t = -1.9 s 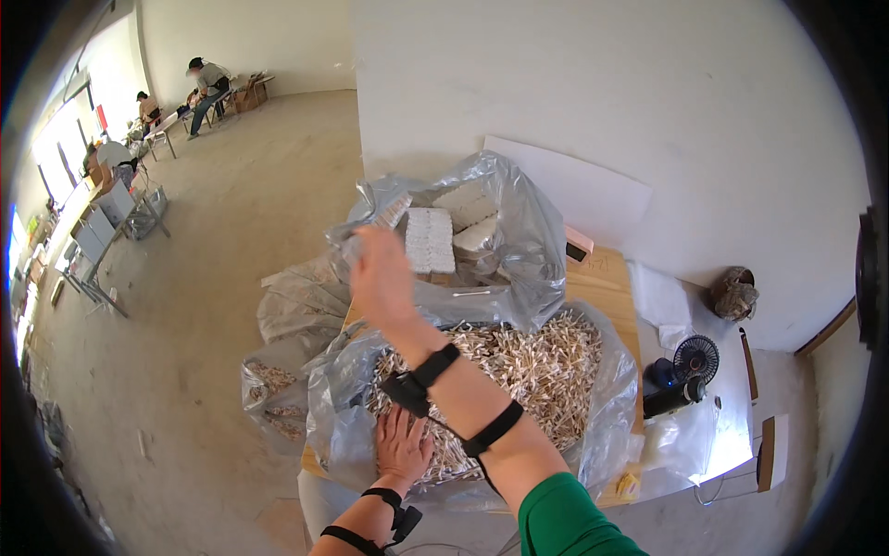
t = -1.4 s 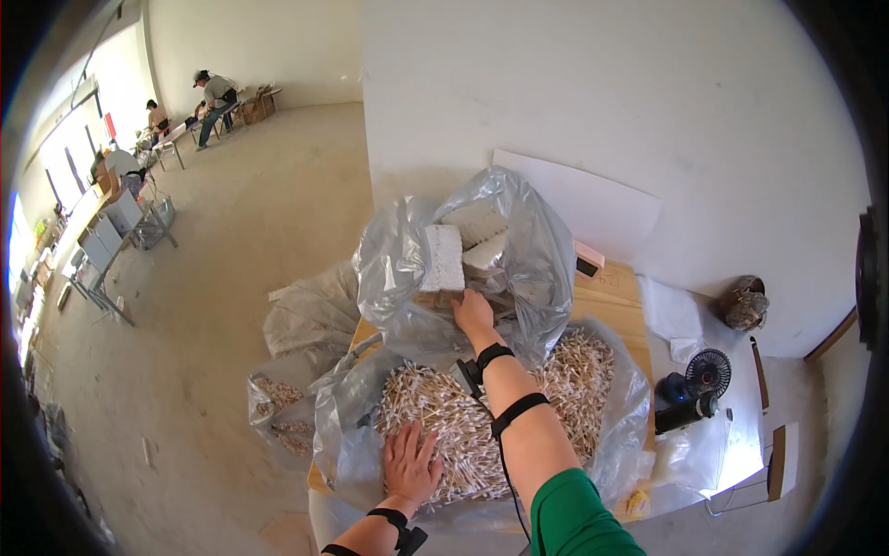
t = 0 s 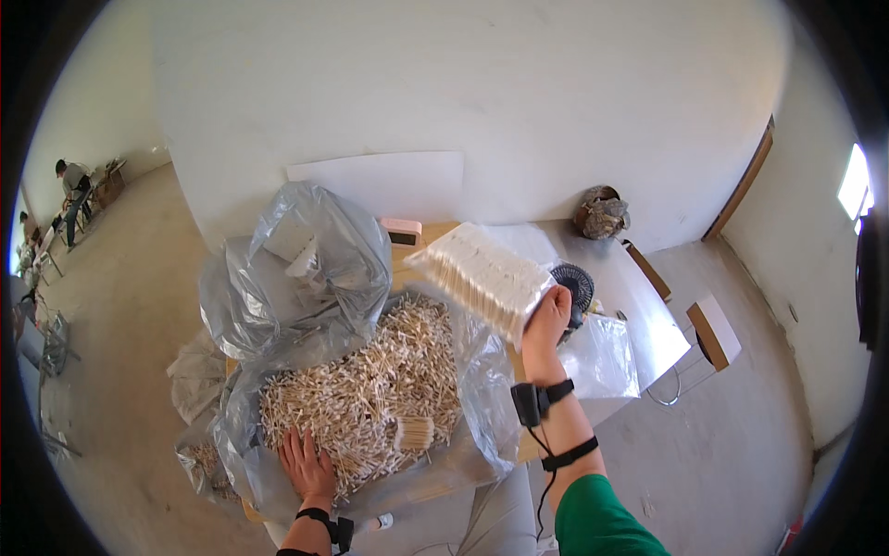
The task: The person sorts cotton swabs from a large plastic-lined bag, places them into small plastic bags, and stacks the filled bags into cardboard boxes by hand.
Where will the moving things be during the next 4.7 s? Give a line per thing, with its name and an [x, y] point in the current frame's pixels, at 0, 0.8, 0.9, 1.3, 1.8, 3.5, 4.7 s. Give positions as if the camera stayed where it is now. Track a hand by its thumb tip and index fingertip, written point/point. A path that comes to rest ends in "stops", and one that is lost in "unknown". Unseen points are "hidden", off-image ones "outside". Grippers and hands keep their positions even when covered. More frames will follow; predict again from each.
wrapped pack of cotton swabs: [481, 279] [475, 267] [467, 266] [473, 270] stops
wrapped pack of cotton swabs: [303, 259] [303, 259] [303, 259] [311, 259] [309, 257] [440, 255] [421, 246]
left hand: [320, 452]/[306, 430] [330, 453]/[315, 432] [331, 453]/[316, 431] [337, 455]/[322, 432] [337, 457]/[322, 435] [329, 455]/[313, 433] [335, 459]/[320, 437]
right hand: [550, 286]/[543, 290] [508, 276]/[506, 275] [476, 259]/[476, 257] [327, 276]/[331, 261] [330, 237]/[332, 237] [447, 285]/[447, 286] [353, 293]/[345, 277]

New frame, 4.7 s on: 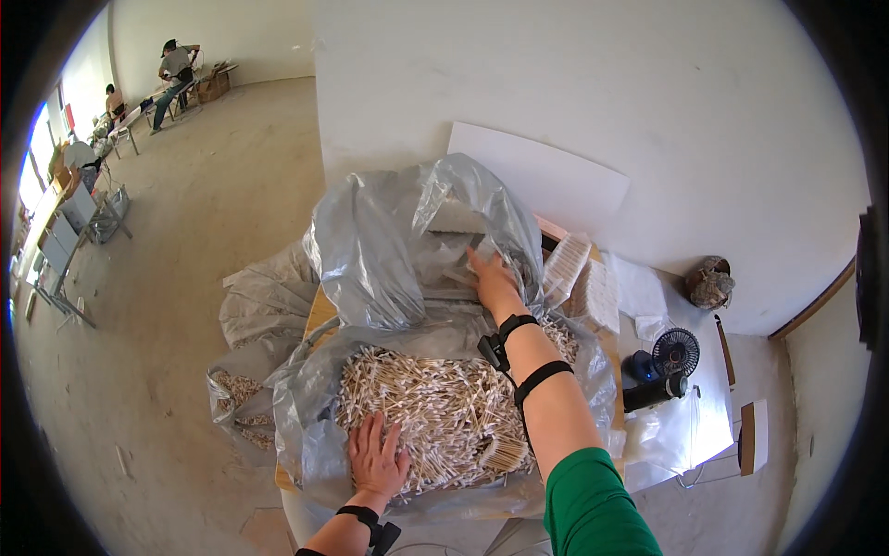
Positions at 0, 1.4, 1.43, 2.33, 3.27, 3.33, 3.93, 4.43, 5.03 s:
wrapped pack of cotton swabs: hidden [636, 258] [627, 267] [610, 270] stops
wrapped pack of cotton swabs: [456, 218] [456, 218] [456, 218] [470, 230] [474, 228] [479, 232] [591, 346] [574, 361] [574, 361]
right hand: [481, 281]/[477, 261] [630, 270]/[627, 264] [616, 281]/[612, 276] [481, 232]/[492, 211] [495, 229]/[501, 205] [506, 227]/[512, 197] [611, 369]/[607, 363] [469, 321]/[475, 303] [289, 199]/[288, 194]

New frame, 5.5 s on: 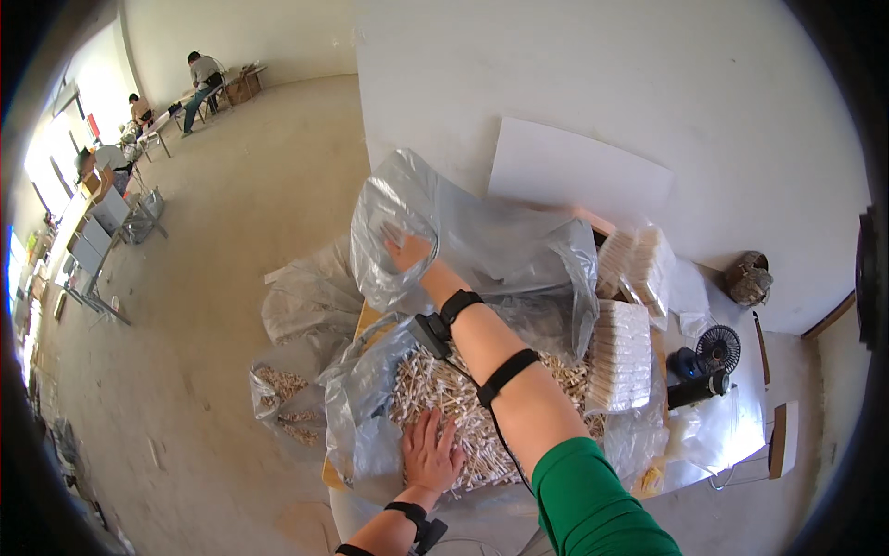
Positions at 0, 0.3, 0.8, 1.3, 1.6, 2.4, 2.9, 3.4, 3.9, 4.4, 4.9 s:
wrapped pack of cotton swabs: hidden hidden hidden [593, 363] [665, 326] [627, 320] stops
large gray translucent plastic bag: [469, 250] [461, 261] [466, 261] [472, 271] stops
small clear plastic bag: hidden hidden hidden hidden hidden hidden [518, 271] [549, 422] [567, 470] [527, 494] [514, 438]
left hand: [458, 449]/[452, 423] [458, 453]/[452, 426] [459, 452]/[452, 425] [451, 441]/[446, 417] [447, 440]/[439, 418] [451, 442]/[445, 418] [454, 445]/[448, 420] [451, 420]/[442, 402] [525, 424]/[520, 405] [441, 453]/[446, 462] [437, 376]/[427, 389]
right hand: [390, 245]/[394, 239] [365, 244]/[375, 233] [449, 232]/[436, 216] [651, 392]/[641, 371] [697, 376]/[693, 361] [532, 321]/[527, 307] [530, 276]/[525, 269] [616, 436]/[595, 426] [632, 475]/[617, 464] [612, 470]/[615, 464] [593, 451]/[595, 445]

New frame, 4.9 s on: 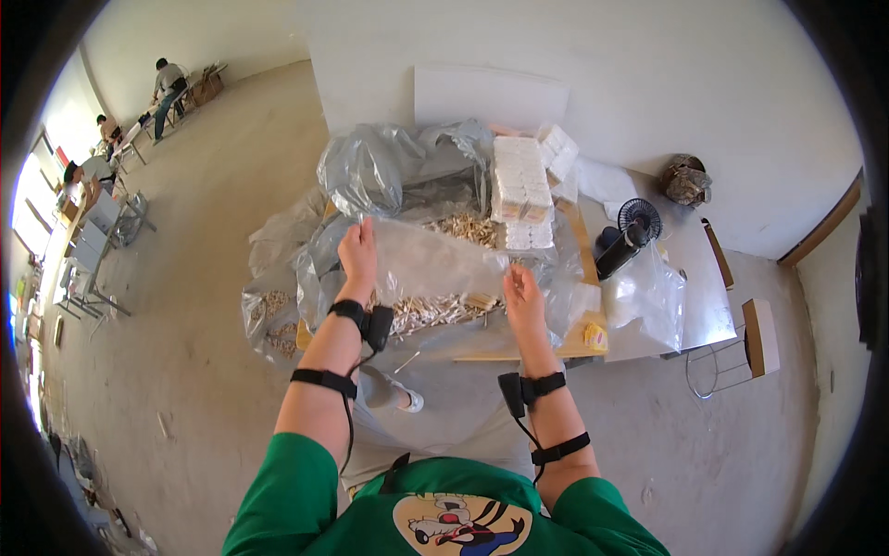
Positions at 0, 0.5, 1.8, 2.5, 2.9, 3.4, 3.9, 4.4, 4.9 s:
small clear plastic bag: [433, 264] [422, 270] [487, 362] [474, 358] [472, 361] [451, 302] [461, 268] [466, 255] [455, 258]
left hand: [369, 218]/[366, 236] [356, 227]/[368, 249] [421, 287]/[431, 292] [381, 281]/[387, 273] [465, 289]/[461, 289] [433, 202]/[437, 210] [408, 185]/[403, 195] [453, 147]/[455, 161] [381, 155]/[395, 164]
right hand: [505, 276]/[509, 274] [489, 291]/[504, 283] [548, 327]/[547, 331] [515, 354]/[516, 352] [508, 351]/[513, 340] [510, 295]/[511, 293] [532, 248]/[535, 248] [478, 205]/[485, 189] [474, 202]/[477, 193]

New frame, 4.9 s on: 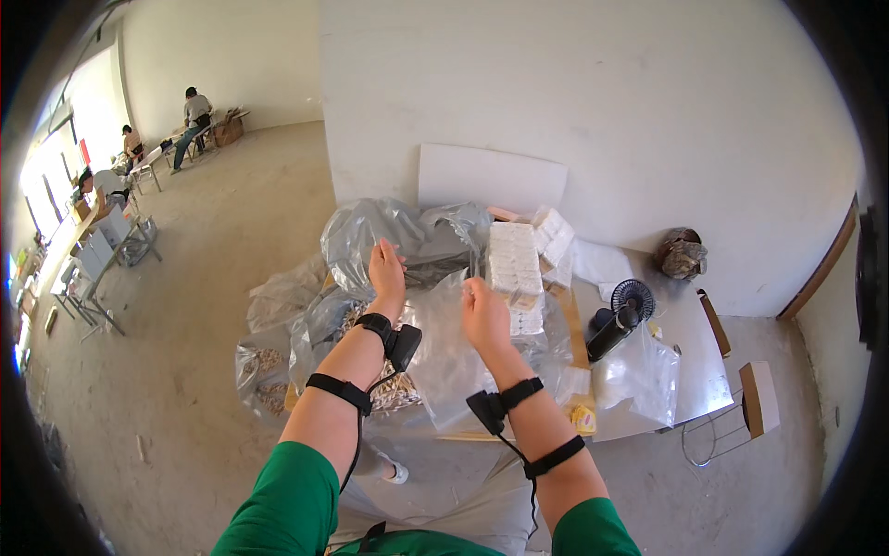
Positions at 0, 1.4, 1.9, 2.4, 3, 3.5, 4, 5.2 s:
small clear plastic bag: [444, 345] [478, 390] [514, 433] [615, 408] [656, 382] stops
left hand: [381, 239]/[394, 248] [477, 346]/[470, 348] [482, 401]/[474, 402] [471, 376]/[471, 378] [398, 371]/[397, 355] [384, 376]/[382, 349] [384, 379]/[379, 354] [380, 373]/[375, 351]
right hand: [466, 292]/[469, 284] [510, 361]/[527, 338] [557, 404]/[554, 403] [676, 412]/[673, 409] [652, 405]/[650, 405] [669, 415]/[684, 418] [482, 411]/[497, 390] [468, 404]/[486, 385]

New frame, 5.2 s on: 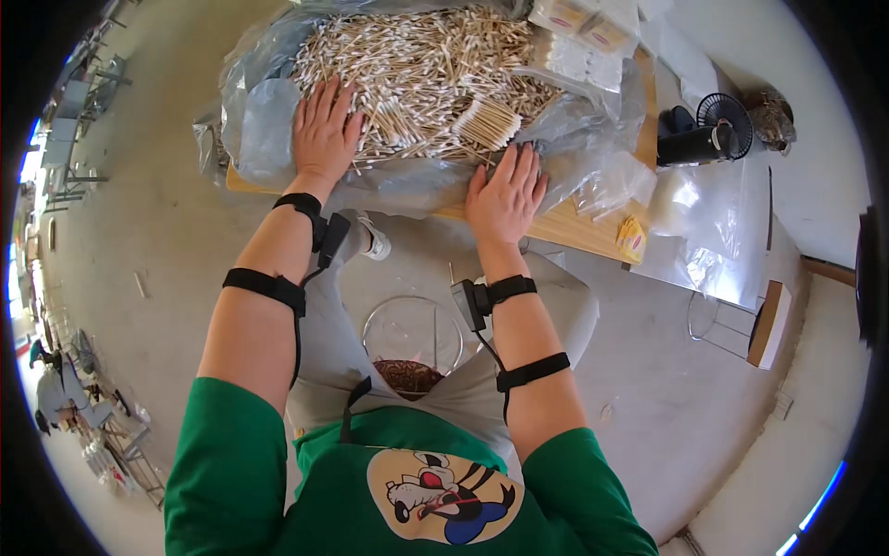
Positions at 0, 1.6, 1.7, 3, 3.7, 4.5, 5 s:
left hand: [357, 113]/[352, 81] [410, 277]/[404, 281] [403, 276]/[397, 281] [412, 306]/[409, 309] [406, 341]/[402, 343] [404, 352]/[399, 354] [410, 347]/[405, 346]
right hand: [486, 169]/[518, 147] [636, 252]/[637, 240] [639, 254]/[640, 241] [638, 288]/[639, 286] [630, 290]/[630, 285] [610, 302]/[611, 291] [567, 280]/[564, 267]

